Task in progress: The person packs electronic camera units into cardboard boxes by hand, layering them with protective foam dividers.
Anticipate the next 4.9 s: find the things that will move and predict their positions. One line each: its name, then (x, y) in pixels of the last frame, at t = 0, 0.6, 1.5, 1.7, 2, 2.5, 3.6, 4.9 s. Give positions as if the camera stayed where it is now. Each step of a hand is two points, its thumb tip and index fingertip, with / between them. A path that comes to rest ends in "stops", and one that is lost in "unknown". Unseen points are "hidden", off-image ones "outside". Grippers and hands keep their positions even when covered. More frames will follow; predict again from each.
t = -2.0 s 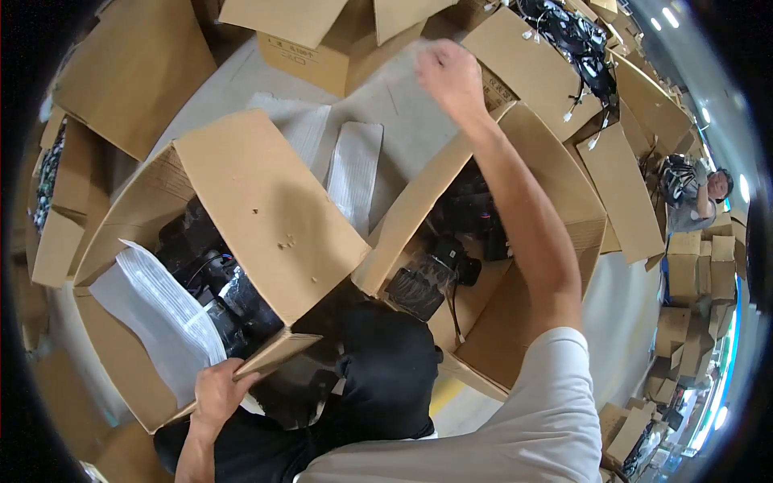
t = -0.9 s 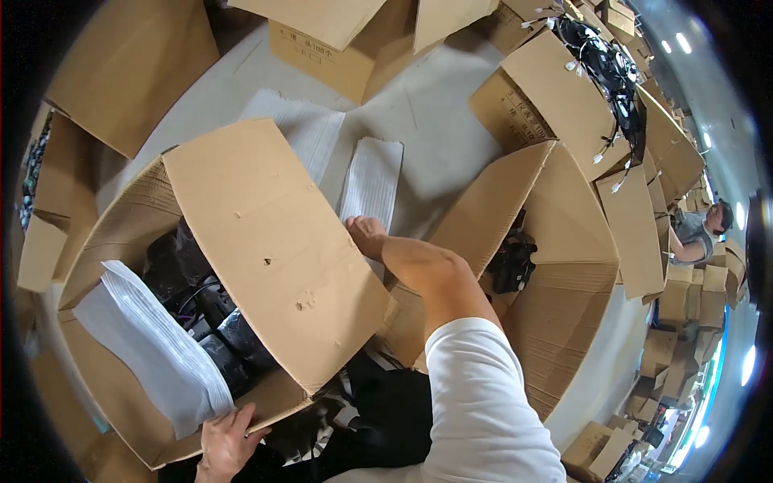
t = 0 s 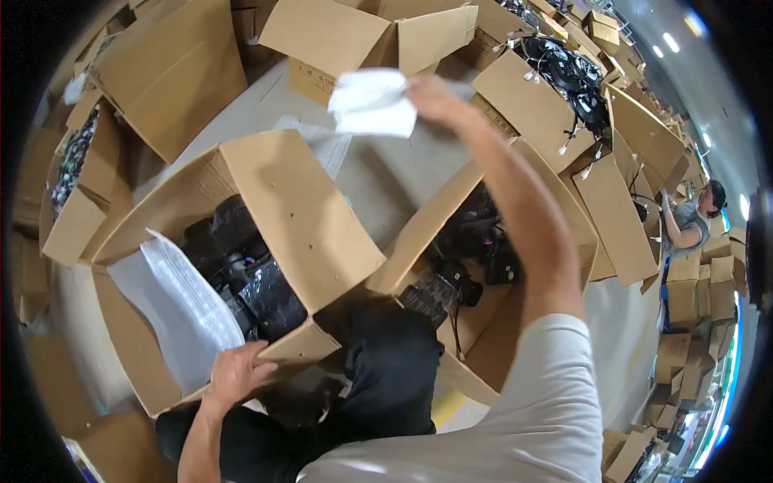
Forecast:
folded white foam sheet: (372, 104) (167, 270) (152, 321) (162, 321) (174, 329) (176, 315) (233, 268) (228, 277)
left hand: (274, 368)/(265, 346) (177, 302)/(175, 266) (164, 339)/(173, 319) (159, 335)/(178, 328) (155, 330)/(180, 319) (139, 318)/(163, 306) (240, 332)/(223, 299) (263, 368)/(258, 355)
right hand: (405, 93)/(400, 95) (258, 372)/(239, 359) (174, 339)/(175, 330) (183, 330)/(180, 323) (176, 317)/(186, 312) (167, 295)/(184, 298) (265, 215)/(264, 203) (423, 304)/(433, 282)

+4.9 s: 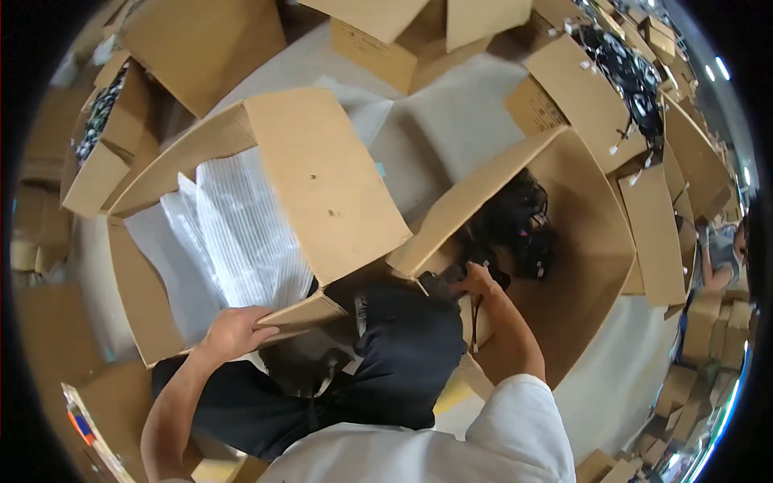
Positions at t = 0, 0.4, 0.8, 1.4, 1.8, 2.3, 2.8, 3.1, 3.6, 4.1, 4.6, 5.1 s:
black camera unit with cable: (444, 284) (508, 239) (286, 326) (78, 269) (109, 258) (185, 231) (170, 241) stops
black camera unit with cable: hidden hidden hidden hidden hidden hidden hidden (475, 287) (467, 270) (544, 237) (206, 200) (226, 203)
left hand: (274, 329)/(272, 315) (316, 309)/(296, 265) (387, 331)/(305, 247) (131, 285)/(102, 238) (111, 281)/(90, 286) (127, 290)/(94, 279) (136, 276)/(116, 262) (284, 330)/(273, 310) (291, 325)/(272, 316) (307, 324)/(289, 309) (319, 315)/(321, 288) (313, 322)/(316, 292)
right hand: (452, 287)/(467, 267) (530, 233)/(540, 224) (386, 183)/(404, 170) (114, 118)/(121, 82) (154, 206)/(165, 202) (192, 219)/(213, 216) (149, 233)/(166, 226) (517, 136)/(497, 143) (477, 266)/(481, 275) (567, 218)/(559, 211) (210, 177)/(209, 172) (222, 191)/(220, 184)

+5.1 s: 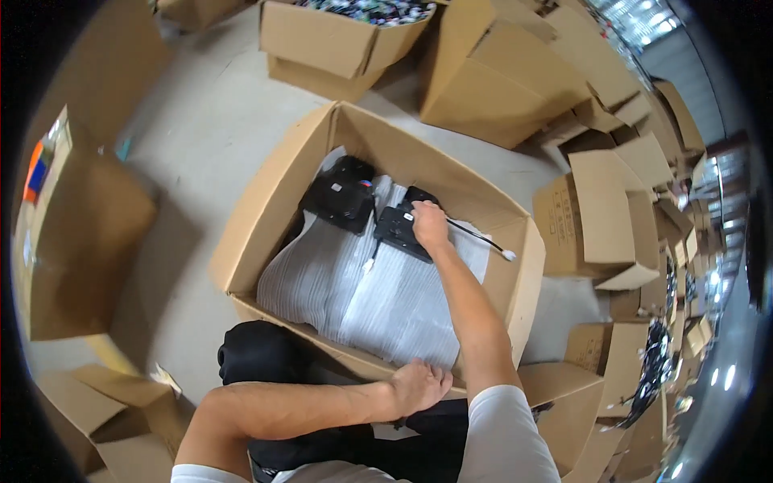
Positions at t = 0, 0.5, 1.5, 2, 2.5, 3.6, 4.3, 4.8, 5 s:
black camera unit with cable: (407, 225) (412, 222) (412, 222) (412, 222) (412, 222) (415, 224) (423, 225) (406, 223) (406, 223)
black camera unit with cable: hidden hidden (518, 396) (576, 424) (480, 272) (461, 254) (456, 255) stops
black camera unit with cable: hidden hidden hidden hidden hidden hidden hidden (523, 439) (508, 433)
left hand: (426, 389)/(442, 371) (412, 383)/(414, 362) (420, 384)/(423, 363) (545, 423)/(564, 368) (474, 290)/(461, 269) (427, 275)/(438, 245) (406, 256)/(434, 239) (434, 392)/(439, 381) (430, 390)/(435, 381)
right hand: (412, 213)/(414, 204) (611, 358)/(617, 351) (518, 399)/(529, 396) (614, 432)/(624, 411) (474, 332)/(512, 265) (470, 278)/(474, 248) (466, 285)/(467, 266) (552, 421)/(554, 421) (507, 440)/(515, 439)

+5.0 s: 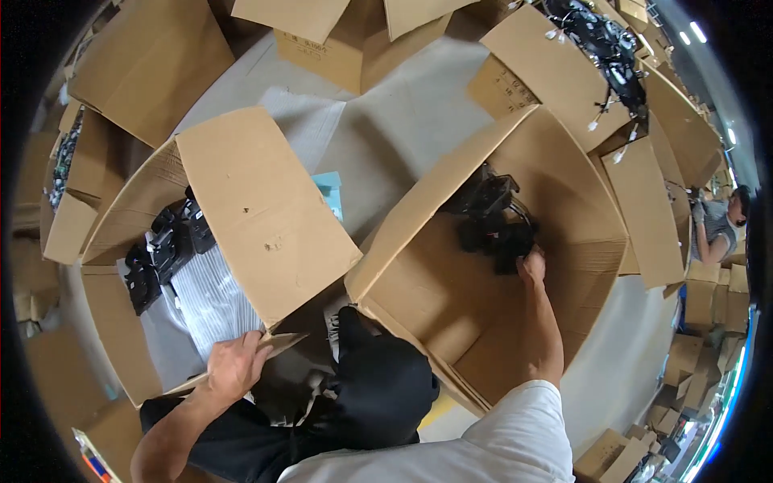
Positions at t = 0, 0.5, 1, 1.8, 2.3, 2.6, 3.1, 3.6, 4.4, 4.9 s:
black camera unit with cable: (513, 248) (499, 259) (435, 235) (93, 427) (159, 331) (178, 344) stops
black camera unit with cable: hidden hidden hidden hidden hidden hidden hidden (479, 201) (491, 199) (99, 412)
left hand: (267, 351)/(258, 341) (265, 350)/(257, 342) (287, 341)/(259, 295) (78, 410)/(81, 380) (104, 406)/(144, 416) (111, 386)/(143, 386) (198, 364)/(198, 340) (251, 359)/(239, 356) (277, 343)/(243, 294) (113, 414)/(99, 363)
right hand: (520, 254)/(530, 243) (505, 265)/(507, 266) (531, 215)/(521, 206) (116, 392)/(54, 372) (165, 323)/(145, 292) (185, 336)/(167, 313) (162, 271)/(153, 237) (456, 190)/(474, 196) (555, 238)/(542, 228) (131, 407)/(63, 302)

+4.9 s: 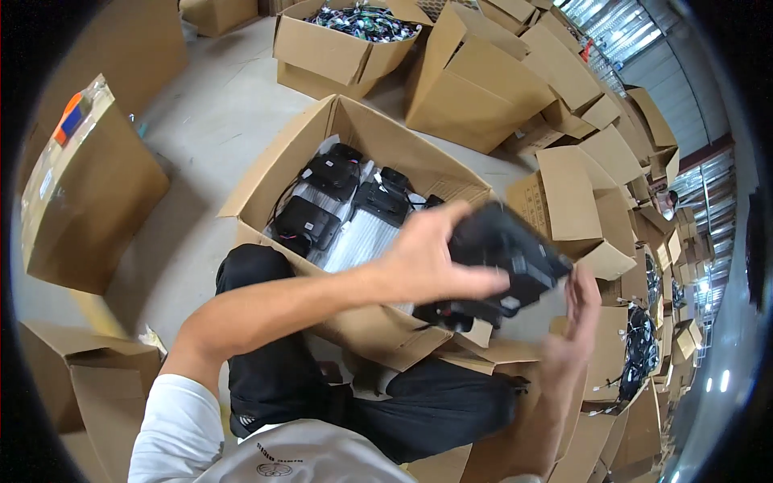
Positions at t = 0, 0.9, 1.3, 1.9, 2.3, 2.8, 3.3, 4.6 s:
black camera unit with cable: (495, 266) (354, 261) (364, 254) stops
black camera unit with cable: hidden hidden hidden (510, 387) (527, 387) (505, 340) (435, 220) (413, 277)
left hand: (497, 282)/(479, 240) (341, 188)/(326, 182) (382, 280)/(385, 254) (397, 333)/(395, 320) (401, 336)/(398, 321) (486, 262)/(503, 294) (416, 240)/(404, 187) (395, 300)/(393, 274)
right hand: (536, 310)/(580, 267) (358, 274)/(375, 243) (463, 265)/(477, 239) (507, 383)/(503, 391) (525, 398)/(522, 397) (532, 368)/(540, 351) (444, 237)/(473, 193) (430, 276)/(441, 240)

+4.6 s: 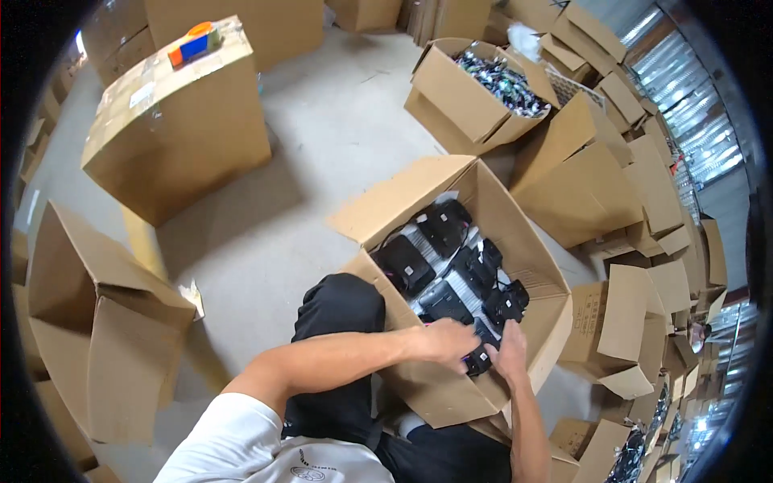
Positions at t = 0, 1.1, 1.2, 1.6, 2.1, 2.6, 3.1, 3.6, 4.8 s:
white foam sheet: (530, 324) (530, 324) (530, 324) (530, 324) (530, 324) (530, 324) (530, 324) (530, 324) (640, 261)
black camera unit with cable: hidden (500, 473) (495, 469) (479, 469) (504, 467) (578, 418) (492, 260) (448, 229) (370, 167)
left hand: (462, 366)/(468, 342) (414, 349)/(413, 339) (411, 346)/(411, 336) (418, 347)/(418, 334) (414, 347)/(415, 333) (458, 370)/(466, 344) (498, 285)/(502, 268) (482, 249)/(474, 227) (367, 185)/(366, 168)
right hand: (488, 349)/(509, 321) (510, 474)/(504, 477) (495, 470)/(491, 473) (459, 454)/(460, 458) (504, 470)/(505, 466) (536, 432)/(541, 430) (609, 354)/(615, 346) (516, 350)/(512, 351) (574, 276)/(578, 270)

